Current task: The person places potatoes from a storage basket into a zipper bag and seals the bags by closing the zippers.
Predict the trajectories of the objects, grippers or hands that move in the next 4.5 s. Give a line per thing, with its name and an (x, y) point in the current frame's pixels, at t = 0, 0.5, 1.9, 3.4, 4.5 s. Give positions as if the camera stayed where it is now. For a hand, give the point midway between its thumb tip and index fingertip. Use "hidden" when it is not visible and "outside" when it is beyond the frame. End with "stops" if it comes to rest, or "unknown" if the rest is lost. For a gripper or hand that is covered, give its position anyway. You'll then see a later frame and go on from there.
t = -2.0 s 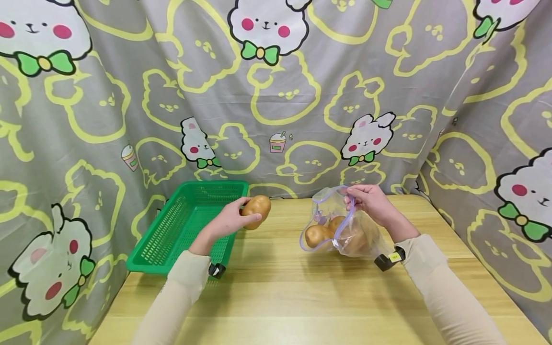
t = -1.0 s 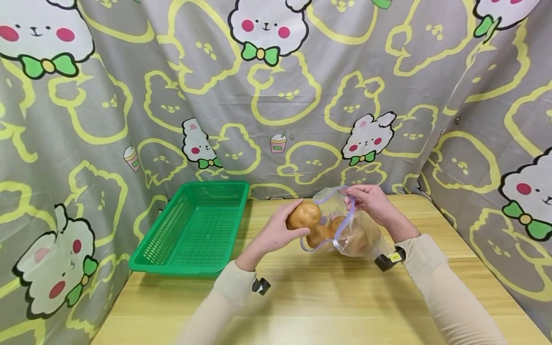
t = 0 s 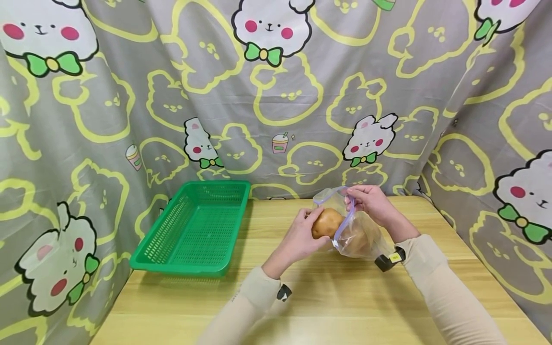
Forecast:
brown potato: (328, 223) (328, 224) (331, 220) (325, 209) (322, 210)
clear printed zipper bag with potatoes: (347, 225) (347, 225) (343, 225) (328, 218) (319, 216)
left hand: (327, 222) (325, 222) (321, 206) (300, 184) (273, 183)
right hand: (345, 193) (343, 193) (345, 193) (352, 201) (366, 219)

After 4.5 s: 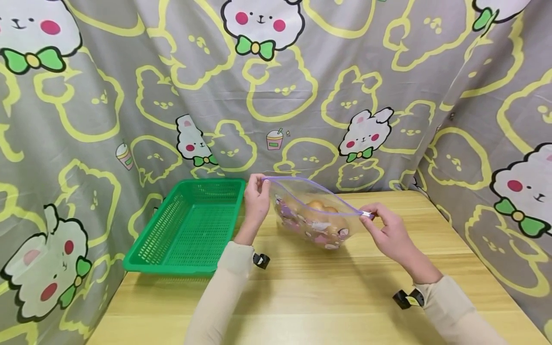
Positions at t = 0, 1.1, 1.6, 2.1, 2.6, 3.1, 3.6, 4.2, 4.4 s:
brown potato: (317, 208) (305, 215) hidden hidden hidden hidden hidden hidden hidden
clear printed zipper bag with potatoes: (314, 215) (307, 220) (307, 225) stops
left hand: (268, 181) (253, 185) (258, 184) (305, 187) (329, 183) (341, 187) (356, 185) stops
right hand: (361, 217) (365, 195) (361, 187) stops

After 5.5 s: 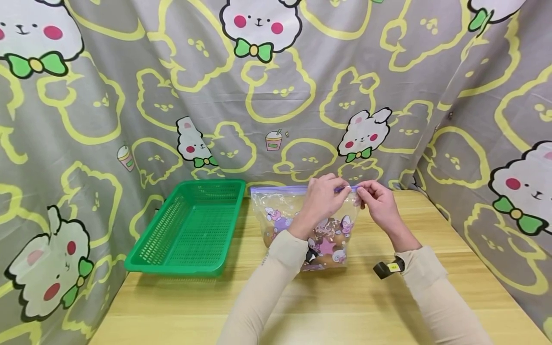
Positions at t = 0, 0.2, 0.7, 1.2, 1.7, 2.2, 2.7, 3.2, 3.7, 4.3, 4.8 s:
left hand: (351, 189) (353, 189) (349, 189) (337, 190) (322, 190) (295, 190) (272, 193) (262, 195) (262, 186) (271, 207) (272, 206)
right hand: (359, 189) (358, 189) (359, 189) (359, 190) (359, 190) (361, 190) (363, 192) (367, 193) (362, 185) (349, 190) (340, 195)

